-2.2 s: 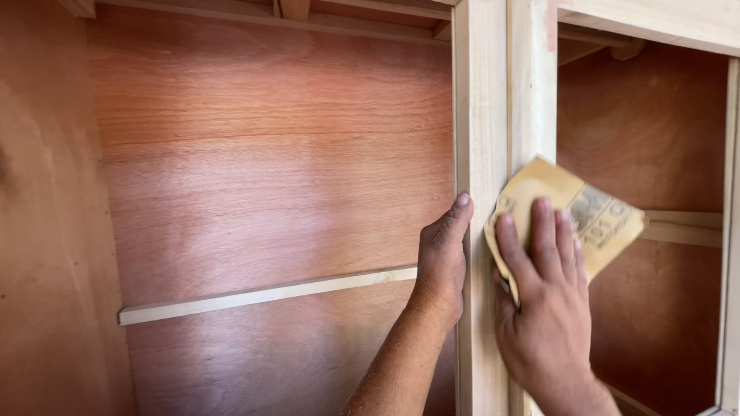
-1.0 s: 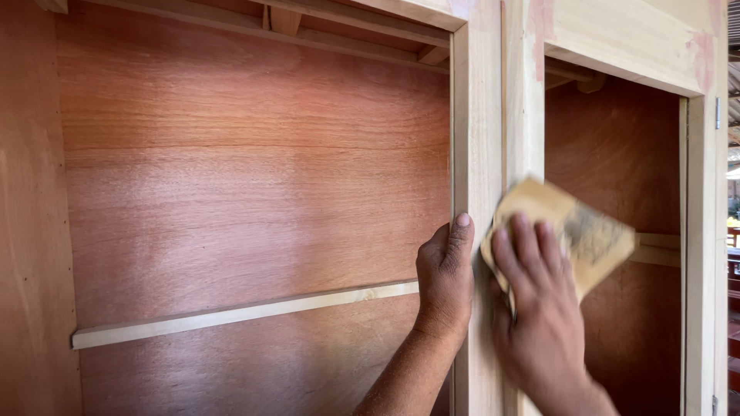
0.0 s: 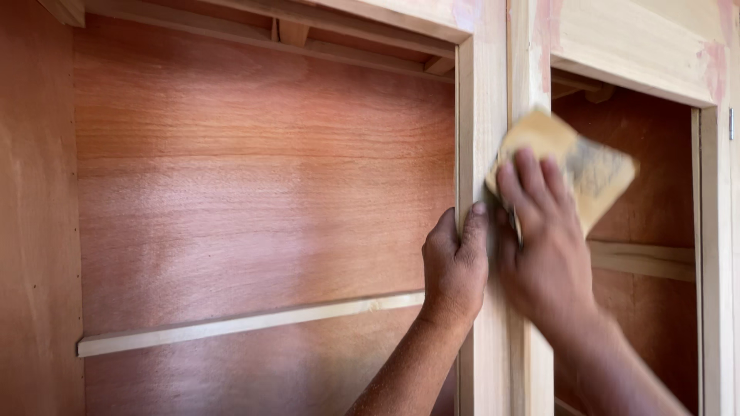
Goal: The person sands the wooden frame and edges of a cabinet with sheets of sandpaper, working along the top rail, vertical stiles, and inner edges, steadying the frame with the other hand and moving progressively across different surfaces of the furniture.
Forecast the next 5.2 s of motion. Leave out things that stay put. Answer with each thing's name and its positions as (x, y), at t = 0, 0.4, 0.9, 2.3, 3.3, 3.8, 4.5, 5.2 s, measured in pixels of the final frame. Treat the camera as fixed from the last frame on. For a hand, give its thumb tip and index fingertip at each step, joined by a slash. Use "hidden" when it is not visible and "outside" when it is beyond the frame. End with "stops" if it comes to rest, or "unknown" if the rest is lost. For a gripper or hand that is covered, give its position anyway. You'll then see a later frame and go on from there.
folded yellow sandpaper sheet: (562, 171) (563, 201) (565, 140) outside (564, 282) (567, 371) outside (545, 399)
left hand: (479, 204)/(486, 219) (472, 188)/(481, 215) (473, 191)/(482, 217) (480, 195)/(488, 218) (480, 193)/(481, 217) (488, 239)/(493, 262) (498, 239)/(498, 277) (479, 238)/(479, 275)
right hand: (495, 209)/(502, 156) (501, 242)/(502, 188) (501, 183)/(504, 129) (493, 18)/(503, 4) (520, 349)/(515, 286) outside/(519, 367) outside outside

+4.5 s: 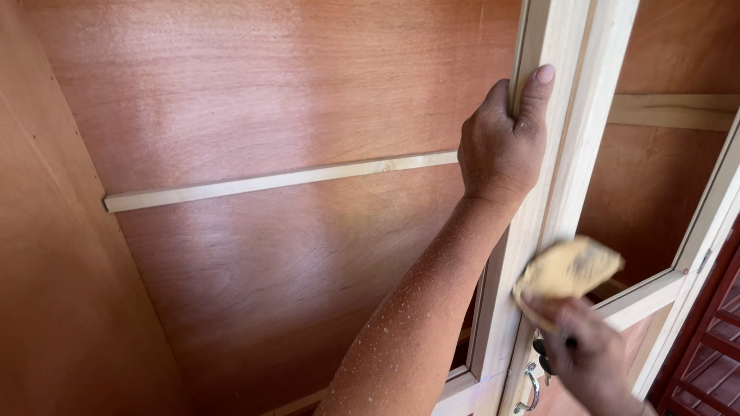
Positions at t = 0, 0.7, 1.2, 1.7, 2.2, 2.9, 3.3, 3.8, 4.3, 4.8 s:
folded yellow sandpaper sheet: (567, 272) (555, 235) (548, 231) (544, 213) (542, 207) (537, 267) (546, 316) (567, 321) (580, 279) (594, 250)
left hand: (553, 65)/(536, 118) (529, 67)/(513, 119) (514, 72)/(500, 129) (505, 75)/(489, 132) (497, 78)/(481, 134) (492, 78)/(479, 134) (506, 85)/(492, 135) (535, 77)/(517, 133) (544, 84)/(527, 133) (546, 82)/(528, 131)
right hand: (537, 313)/(529, 296) (532, 292)/(523, 277) (516, 285)/(511, 272) (516, 276)/(513, 263) (520, 280)/(513, 264) (491, 288)/(493, 277) (500, 296)/(506, 281) (520, 305)/(524, 291) (532, 273)/(538, 259) (545, 269)/(546, 260)

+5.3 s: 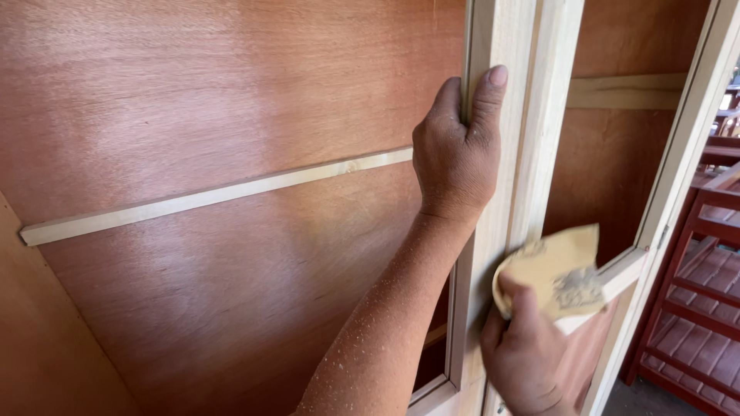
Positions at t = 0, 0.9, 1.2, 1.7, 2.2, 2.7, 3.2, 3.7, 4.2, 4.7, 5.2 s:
folded yellow sandpaper sheet: (553, 275) (583, 116) (596, 43) (591, 34) outside hidden hidden hidden outside outside outside
left hand: (501, 65)/(489, 119) (507, 71)/(493, 122) (504, 76)/(487, 125) (495, 25)/(486, 60) outside outside outside/(483, 3) outside/(476, 13) outside/(458, 1) outside outside
right hand: (505, 304)/(509, 280) (528, 141)/(525, 116) (543, 83)/(540, 73) (535, 51)/(531, 43) outside outside outside outside outside outside outside

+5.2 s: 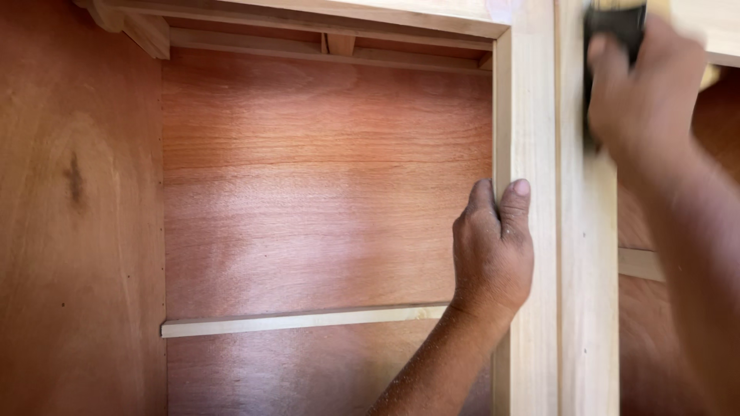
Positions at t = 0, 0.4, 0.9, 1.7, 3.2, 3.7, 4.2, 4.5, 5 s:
folded yellow sandpaper sheet: (630, 25) (594, 44) (646, 353) (647, 350) (618, 311) (616, 268) (618, 190) (637, 70) (640, 85)
left hand: (521, 178)/(518, 199) (521, 176)/(520, 197) (517, 178)/(514, 201) (526, 172)/(519, 195) (527, 171)/(518, 200) (527, 170)/(524, 211) (522, 174)/(532, 206) (524, 176)/(534, 217) (536, 182)/(543, 217)
right hand: (607, 52)/(607, 55) (581, 5)/(593, 3) (601, 403)/(599, 386) (599, 406)/(603, 407) (566, 395)/(569, 338) (559, 338)/(565, 273) (549, 246)/(574, 164) (556, 105)/(568, 38) unknown

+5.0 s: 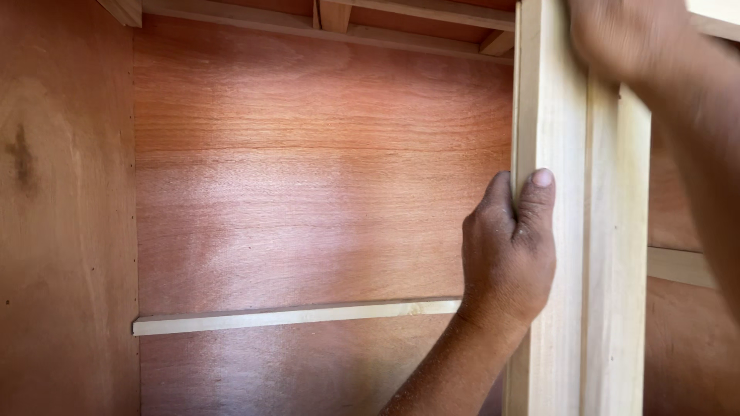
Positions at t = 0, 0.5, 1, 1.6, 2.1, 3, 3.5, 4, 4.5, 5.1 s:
folded yellow sandpaper sheet: (663, 60) (666, 77) (604, 350) outside outside outside outside outside outside outside
left hand: (542, 169)/(546, 209) (503, 169)/(517, 170) (482, 330)/(546, 335) outside outside outside outside outside outside outside

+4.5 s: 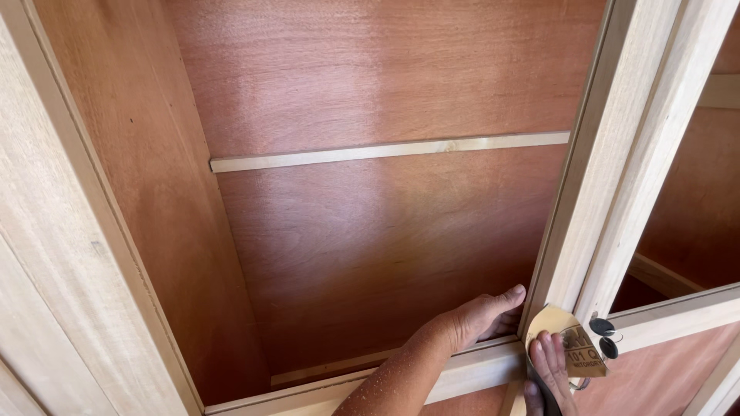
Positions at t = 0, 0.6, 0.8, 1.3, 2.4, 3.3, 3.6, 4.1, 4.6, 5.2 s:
folded yellow sandpaper sheet: (565, 343) (572, 359) (600, 322) outside (632, 411) (696, 324) (652, 335) (692, 253) (696, 204) (721, 119)
left hand: (527, 282)/(543, 313) (541, 258)/(563, 288) (583, 243)/(594, 268) (573, 267)/(579, 304) (574, 267)/(581, 295) (573, 272)/(581, 300) (572, 272)/(577, 301) (571, 273)/(571, 305) (568, 271)/(573, 300) (565, 271)/(567, 304)
right hand: (523, 376)/(529, 343) (540, 361)/(551, 320) (572, 350)/(589, 313) (580, 361)/(596, 343) (575, 373)/(583, 366) (623, 312)/(621, 312) (601, 291)/(603, 288) (631, 258)/(641, 257) (649, 232)/(658, 233) (694, 163)/(701, 174)

